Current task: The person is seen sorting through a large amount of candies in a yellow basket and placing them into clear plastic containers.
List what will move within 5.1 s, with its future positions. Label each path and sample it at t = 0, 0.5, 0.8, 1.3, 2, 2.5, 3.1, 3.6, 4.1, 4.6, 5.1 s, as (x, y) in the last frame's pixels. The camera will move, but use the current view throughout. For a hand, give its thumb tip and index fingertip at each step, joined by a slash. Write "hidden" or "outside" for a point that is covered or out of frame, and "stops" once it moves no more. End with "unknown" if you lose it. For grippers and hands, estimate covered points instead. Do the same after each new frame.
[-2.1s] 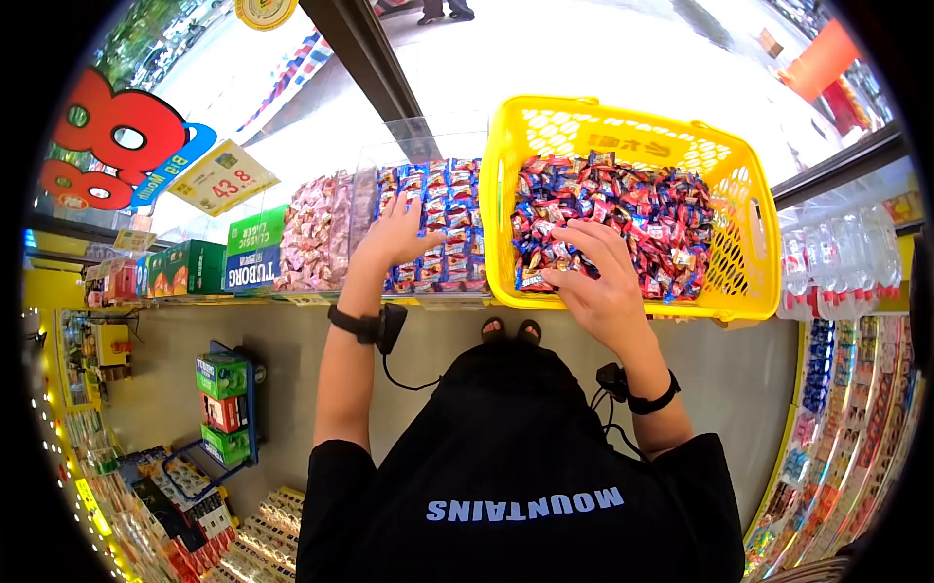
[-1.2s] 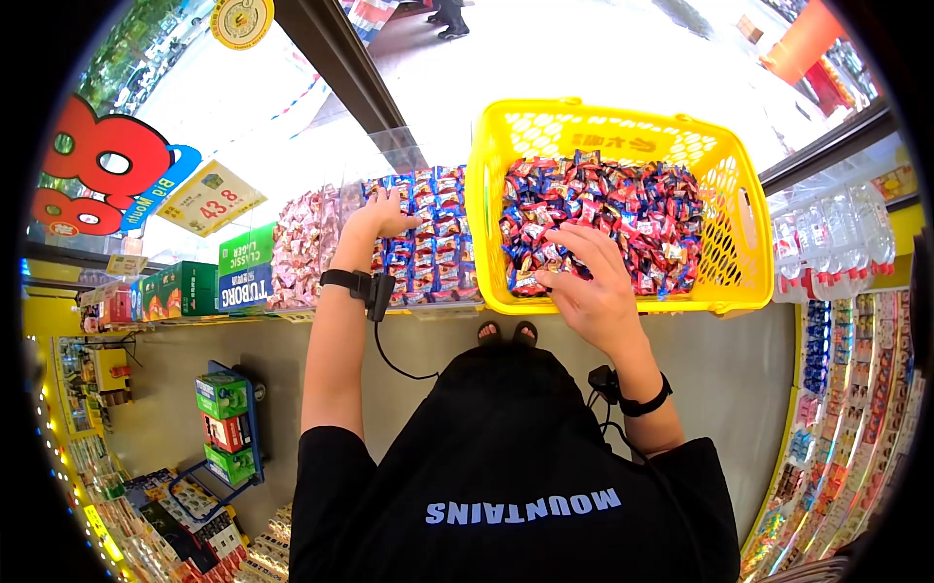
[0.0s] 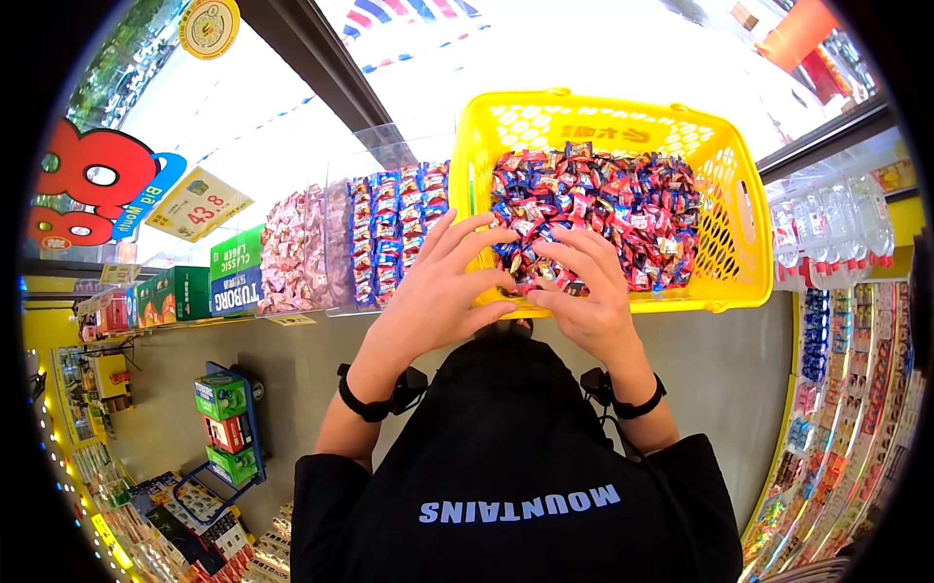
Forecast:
red and blue wrapped candy: hidden hidden hidden hidden (511, 271) (504, 270) (515, 261) (509, 271) (508, 264) (501, 266) (392, 183)
left hand: (505, 308)/(511, 283) (488, 273)/(494, 246) (484, 260)/(503, 228) (483, 261)/(503, 220) (512, 286)/(509, 258) (497, 281)/(492, 264) (507, 271)/(498, 249) (497, 275)/(492, 262) (493, 273)/(481, 263) (485, 278)/(480, 262) (394, 198)/(390, 186)
right hand: (537, 292)/(540, 289) (553, 275)/(547, 266) (572, 274)/(567, 261) (566, 301)/(553, 283) (528, 287)/(519, 264) (517, 276)/(524, 265) (524, 260)/(533, 251) (514, 275)/(522, 258) (515, 275)/(525, 254) (515, 277)/(520, 261) (518, 271)/(521, 246)

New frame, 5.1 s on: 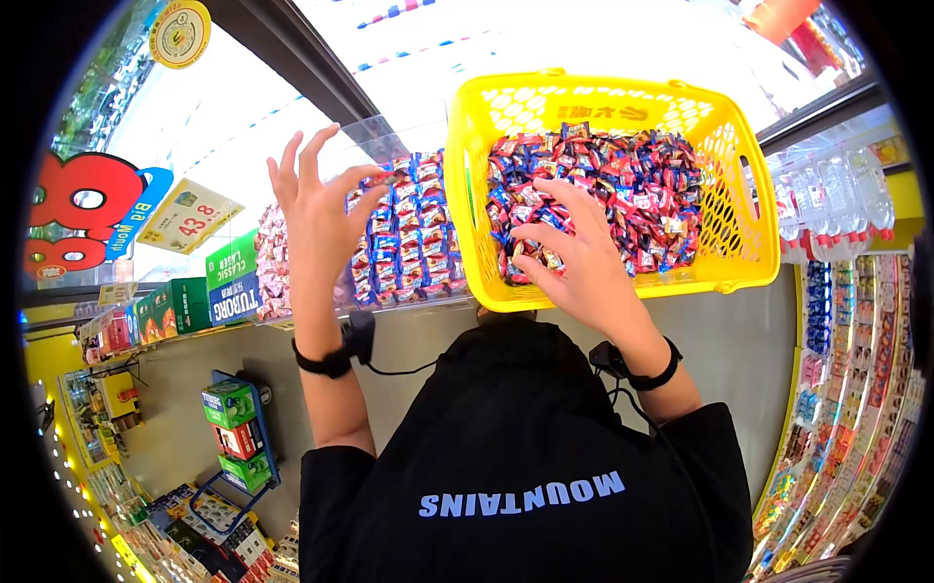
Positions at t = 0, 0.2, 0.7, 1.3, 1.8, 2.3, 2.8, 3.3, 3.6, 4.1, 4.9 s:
left hand: (388, 193)/(382, 181) (376, 183)/(369, 178) (373, 171)/(368, 166) (376, 171)/(373, 167) (367, 171)/(375, 159) (423, 211)/(397, 176) (427, 206)/(402, 172) (425, 213)/(402, 175) (416, 216)/(393, 179) (467, 230)/(453, 168) (516, 248)/(520, 182)
right hand: (522, 261)/(525, 236) (524, 258)/(526, 232) (527, 257)/(527, 218) (527, 256)/(527, 216) (528, 255)/(530, 218) (529, 252)/(532, 216) (530, 249)/(536, 216) (528, 249)/(534, 216) (526, 251)/(532, 218) (530, 246)/(535, 214) (590, 248)/(594, 213)

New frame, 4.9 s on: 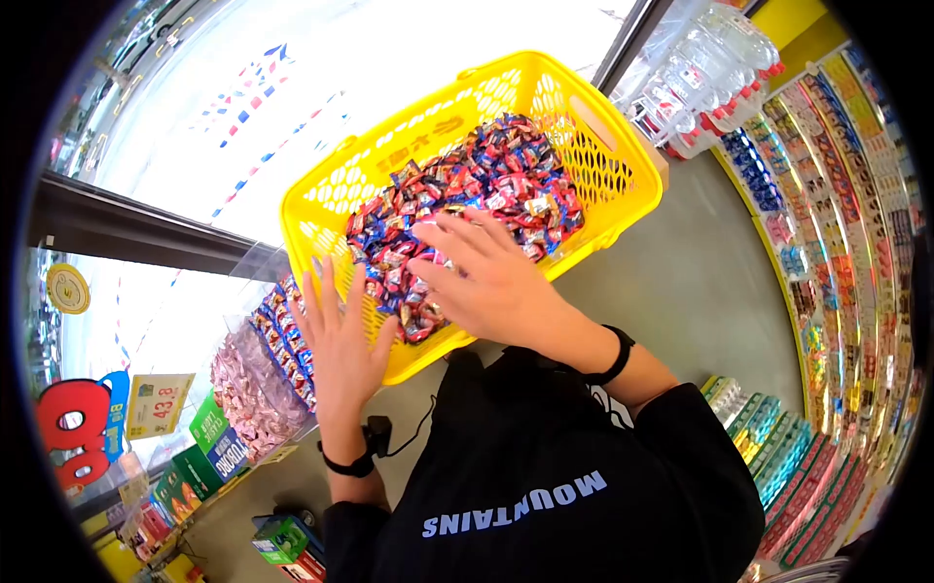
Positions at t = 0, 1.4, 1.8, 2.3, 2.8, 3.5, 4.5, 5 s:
red and blue wrapped candy: hidden hidden (536, 185) (495, 305) (402, 425) (347, 401) (257, 403) (272, 297)
left hand: (389, 320)/(358, 266) (466, 215)/(462, 212) (525, 193)/(525, 183) (475, 331)/(486, 319) (401, 434)/(381, 424) (361, 416)/(336, 397) (258, 413)/(249, 405) (262, 400)/(251, 377)
right hand: (437, 293)/(417, 264) (600, 191)/(595, 168) (597, 191)/(590, 166) (517, 303)/(510, 286) (421, 419)/(407, 415) (359, 403)/(344, 407) (264, 402)/(254, 396) (275, 293)/(279, 296)

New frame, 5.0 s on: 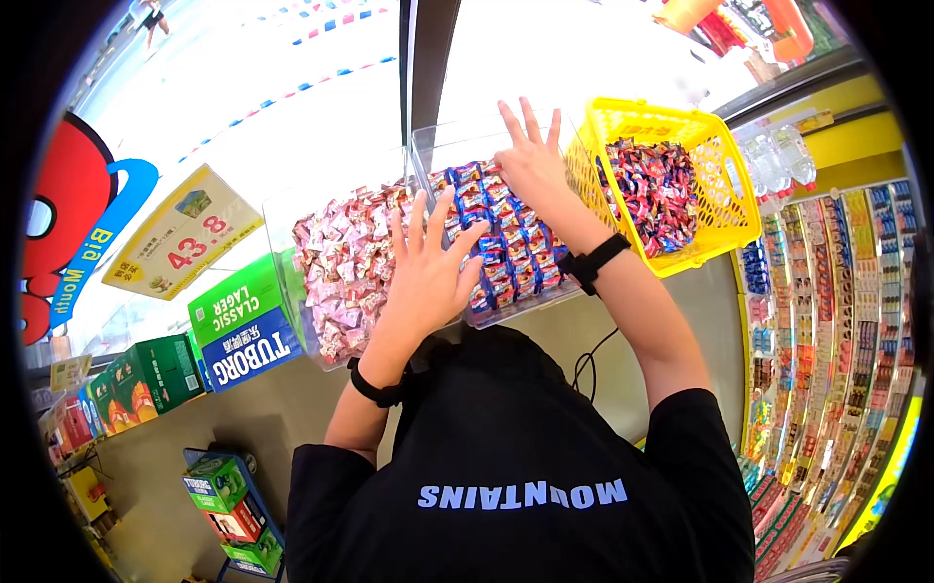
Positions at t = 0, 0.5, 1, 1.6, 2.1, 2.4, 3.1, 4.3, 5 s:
red and blue wrapped candy: hidden hidden hidden hidden hidden hidden hidden (670, 235) (624, 188)
left hand: (475, 261)/(481, 227) (468, 259)/(483, 223) (464, 258)/(485, 225) (503, 260)/(511, 247) (631, 252)/(639, 207) (665, 238)/(670, 195) (658, 246)/(663, 203) (660, 241)/(663, 232) (619, 195)/(621, 183)
right hand: (503, 165)/(506, 170) (503, 161)/(506, 167) (506, 170)/(499, 162) (619, 266)/(621, 244) (691, 250)/(696, 233) (689, 249)/(693, 227) (622, 186)/(619, 168) (671, 242)/(675, 229) (665, 238)/(665, 216)

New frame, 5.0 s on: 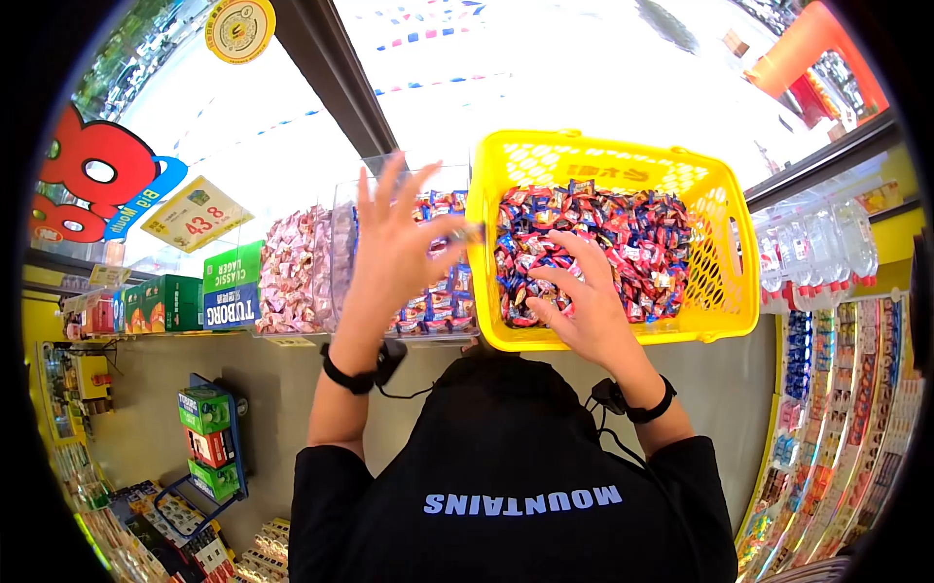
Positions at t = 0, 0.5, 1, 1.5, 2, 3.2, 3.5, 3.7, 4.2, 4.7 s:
red and blue wrapped candy: (467, 235) (444, 193) hidden hidden hidden hidden hidden hidden hidden hidden
red and blue wrapped candy: hidden hidden hidden hidden hidden hidden hidden hidden (557, 206) (548, 303)
left hand: (462, 242)/(460, 228) (443, 202)/(438, 192) (430, 222)/(435, 189) (449, 258)/(453, 207) (448, 254)/(445, 206) (527, 303)/(522, 224) (543, 302)/(536, 232) (546, 292)/(545, 230) (543, 294)/(544, 240) (547, 306)/(540, 292)

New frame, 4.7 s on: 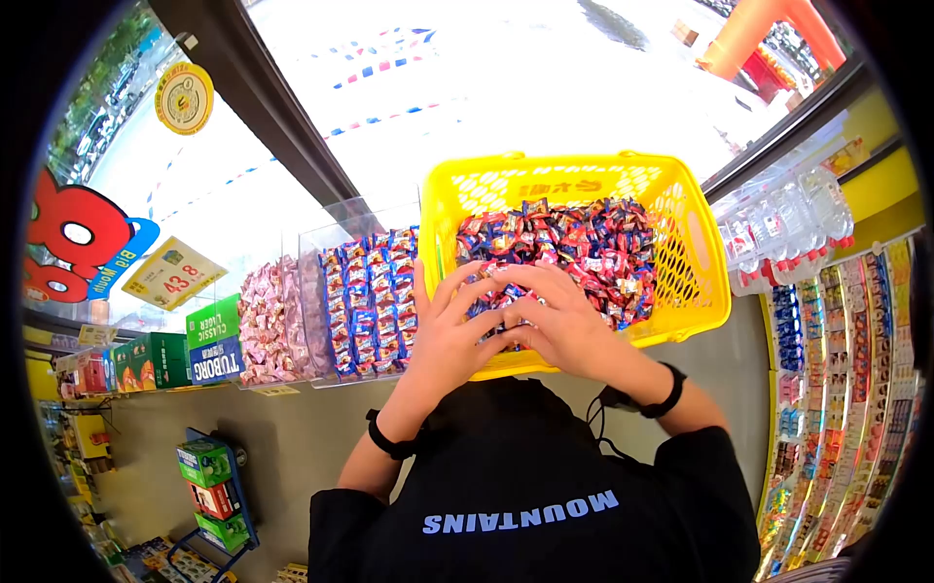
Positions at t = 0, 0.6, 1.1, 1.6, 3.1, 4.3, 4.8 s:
red and blue wrapped candy: (506, 329) (498, 320) (505, 316) (348, 357) hidden hidden hidden
left hand: (508, 331)/(498, 319) (491, 323)/(500, 291) (495, 328)/(497, 307) (346, 361)/(336, 353) (300, 362)/(291, 333) (515, 328)/(511, 281) (511, 328)/(512, 283)
right hand: (509, 335)/(514, 317) (510, 327)/(516, 295) (512, 325)/(521, 307) (359, 365)/(359, 354) (338, 330)/(326, 310) (551, 351)/(560, 322) (537, 296)/(520, 261)

